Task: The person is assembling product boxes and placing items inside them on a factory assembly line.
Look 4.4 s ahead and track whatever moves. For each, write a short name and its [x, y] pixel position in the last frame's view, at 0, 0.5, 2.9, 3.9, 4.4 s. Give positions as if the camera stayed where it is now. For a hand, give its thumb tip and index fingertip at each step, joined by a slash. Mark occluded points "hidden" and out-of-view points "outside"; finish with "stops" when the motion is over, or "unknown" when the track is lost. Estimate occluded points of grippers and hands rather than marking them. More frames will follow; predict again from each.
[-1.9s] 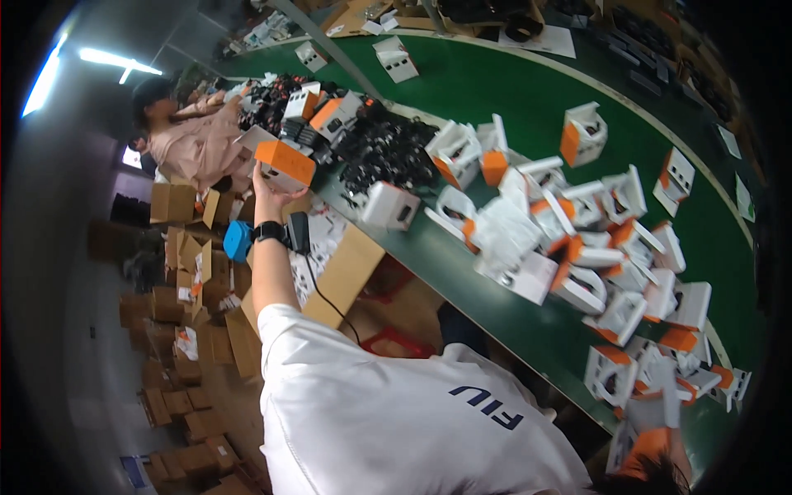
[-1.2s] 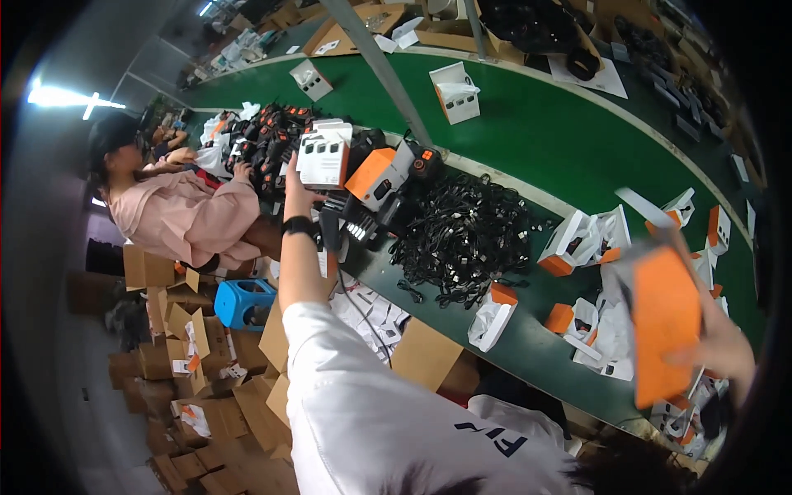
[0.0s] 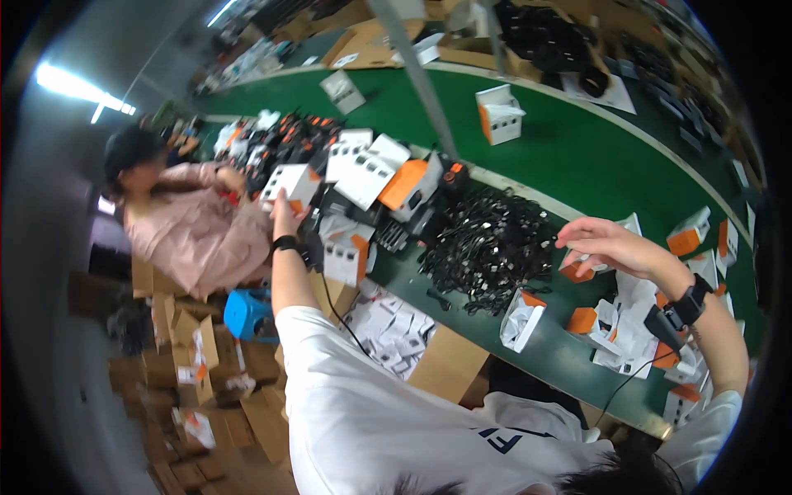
white and orange product box: [288, 188] [331, 193] hidden hidden hidden
white and orange product box: [500, 115] [500, 115] [641, 407] hidden hidden
white and orange product box: [688, 233] [688, 233] [745, 326] hidden hidden
white and orange product box: [726, 241] [726, 241] [726, 241] [726, 241] [733, 260]
left hand: [282, 187]/[284, 195] [431, 109]/[422, 100] [632, 423]/[635, 391] [602, 398]/[604, 365] [647, 333]/[645, 311]
right hand: [574, 239]/[561, 239] [715, 307]/[708, 287] unknown

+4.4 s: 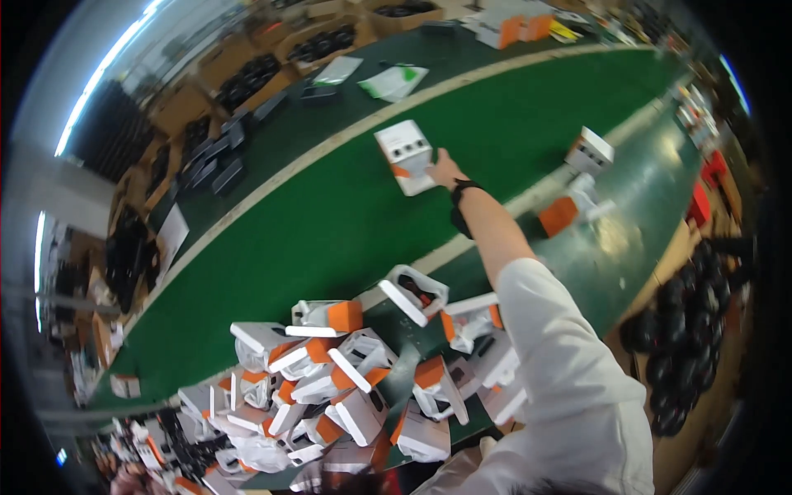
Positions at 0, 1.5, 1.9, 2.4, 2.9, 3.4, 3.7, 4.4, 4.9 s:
white and orange product box: [407, 156] outside outside [142, 458] [154, 469] stops
white and orange product box: [225, 471] [225, 471] [225, 471] [225, 471] [225, 471] [230, 469] [238, 467] [246, 467] [246, 467]
white foam wrapping bag: [262, 452] [262, 452] [262, 452] [262, 452] [262, 452] [262, 452] [262, 452] [285, 430] [234, 470]
left hand: [249, 450]/[231, 440] outside outside [135, 463]/[146, 462] [167, 469]/[165, 466] [232, 477]/[232, 475] [246, 482]/[244, 474] [213, 471]/[212, 467] [207, 471]/[204, 448]
right hand: [425, 166]/[440, 150] outside outside outside outside [262, 494]/[253, 478] [258, 488]/[239, 472] [275, 429]/[275, 420] [224, 465]/[221, 449]

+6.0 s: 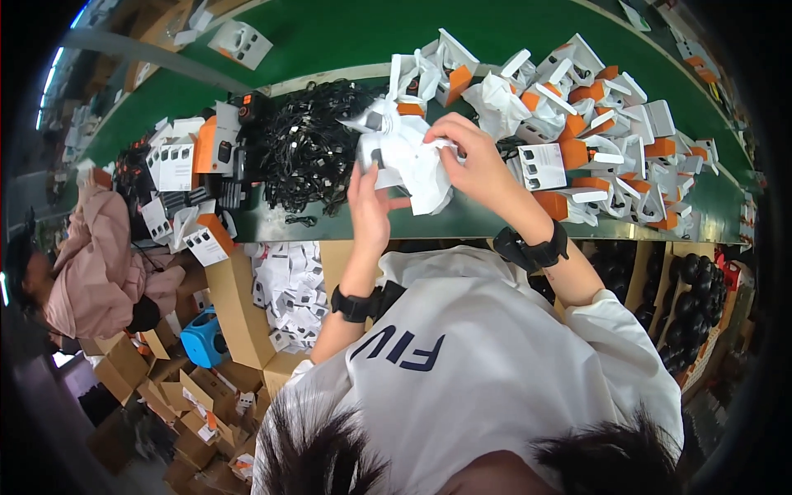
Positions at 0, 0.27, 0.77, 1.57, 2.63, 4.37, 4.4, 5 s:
white foam wrapping bag: [417, 163] [402, 177] [513, 165] [576, 115] [282, 322] [157, 140] stops
white foam wrapping bag: [495, 105] [495, 105] [495, 106] [518, 75] [277, 291] [144, 152] [144, 152] hidden
white instruction booklets: [375, 134] [370, 154] [375, 142] [357, 131] [188, 346] [152, 214] [155, 208] [278, 185]
left hand: [372, 165]/[379, 150] [368, 151]/[377, 146] [380, 143]/[363, 122] [359, 127]/[356, 125] [176, 353]/[176, 346] [149, 204]/[153, 207] [149, 201]/[154, 201] [264, 174]/[255, 152]
right hand: [449, 149]/[433, 140] [437, 180]/[418, 174] [509, 128]/[515, 115] [558, 77]/[563, 79] [276, 296]/[282, 281] [187, 194]/[194, 187] [195, 194]/[203, 185] [277, 210]/[287, 174]

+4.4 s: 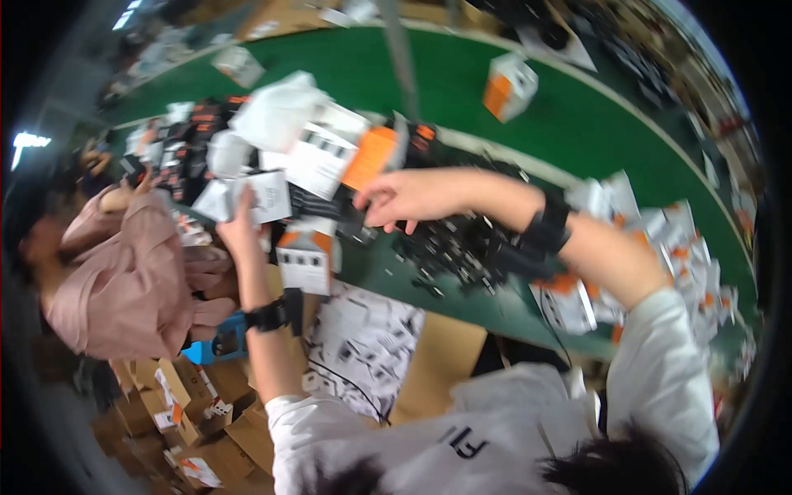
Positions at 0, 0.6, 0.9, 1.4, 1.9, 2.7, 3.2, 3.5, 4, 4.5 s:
white instruction booklets: [250, 198] [595, 302] [386, 349] hidden hidden hidden hidden hidden hidden hidden
white and orange product box: [510, 87] [510, 87] [510, 87] [510, 87] [525, 89] [564, 164] [540, 220] [528, 235] [542, 233] [550, 237]
coiled black USB cable: hidden hidden hidden hidden hidden [623, 276] [623, 276] [609, 279] [598, 266] [627, 265]
left hand: [248, 185]/[249, 188] [583, 283]/[568, 250] [381, 352]/[374, 352] [446, 275]/[429, 258] [544, 127]/[527, 91] [567, 194]/[564, 150] [537, 258]/[527, 210] [524, 272]/[512, 223] [533, 260]/[529, 223] [536, 264]/[533, 230]
right hand: [368, 223]/[361, 211] [630, 339]/[603, 294] [634, 384]/[626, 366] [657, 242]/[648, 222] [697, 239]/[689, 221] [725, 330]/[722, 307] [691, 321]/[684, 307] [615, 280]/[609, 269] [601, 277]/[599, 276] [634, 270]/[630, 261]

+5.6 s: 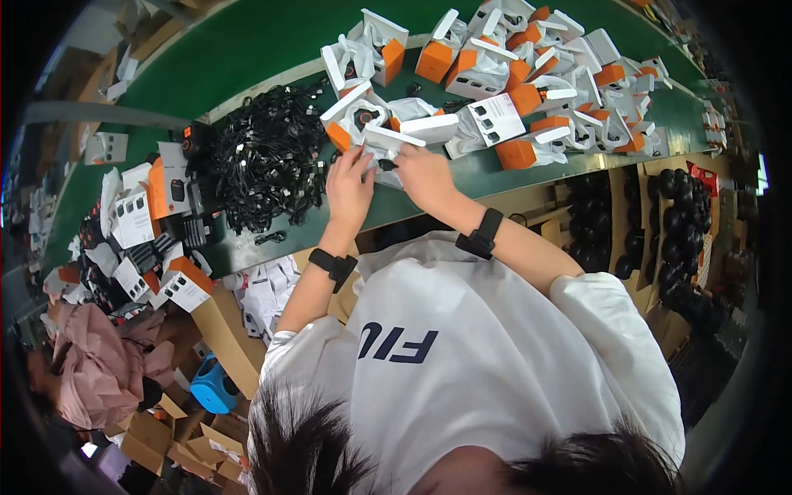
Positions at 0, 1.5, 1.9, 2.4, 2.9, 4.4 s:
white and orange product box: [390, 157] [396, 173] [390, 174] [393, 172] [389, 177] [389, 178]
left hand: [371, 169]/[371, 158] [395, 196]/[389, 184] [385, 198]/[385, 189] [395, 202]/[385, 196] [388, 202]/[389, 191] [397, 202]/[402, 187]
right hand: [404, 172]/[400, 165] [414, 181]/[409, 155] [413, 186]/[405, 177] [417, 189]/[412, 184] [413, 195]/[411, 188] [418, 197]/[417, 186]

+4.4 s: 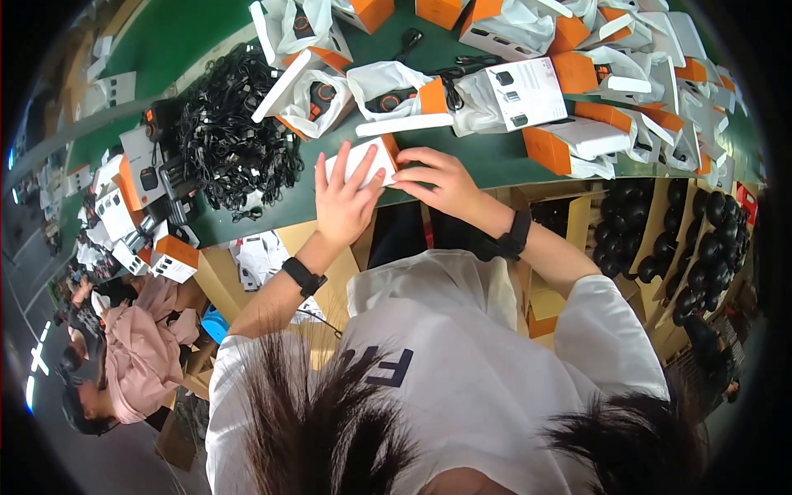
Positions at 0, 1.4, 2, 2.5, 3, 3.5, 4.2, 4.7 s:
white and orange product box: [364, 163] [302, 186] outside outside hidden hidden hidden hidden
coiled black USB cable: [452, 93] [452, 93] [452, 93] [452, 93] [445, 67] [437, 56] [394, 87] [388, 100]
left hand: [376, 190]/[382, 173] [289, 232]/[255, 193] outside outside [325, 91]/[323, 65] [398, 139]/[388, 96] [404, 136]/[390, 105] [405, 143]/[389, 121]
right hand: [401, 189]/[400, 177] [443, 232]/[430, 199] [469, 227]/[465, 204] [458, 191]/[452, 178] [445, 78]/[438, 64] [436, 61]/[434, 60] [401, 95]/[400, 87] [404, 104]/[406, 98]

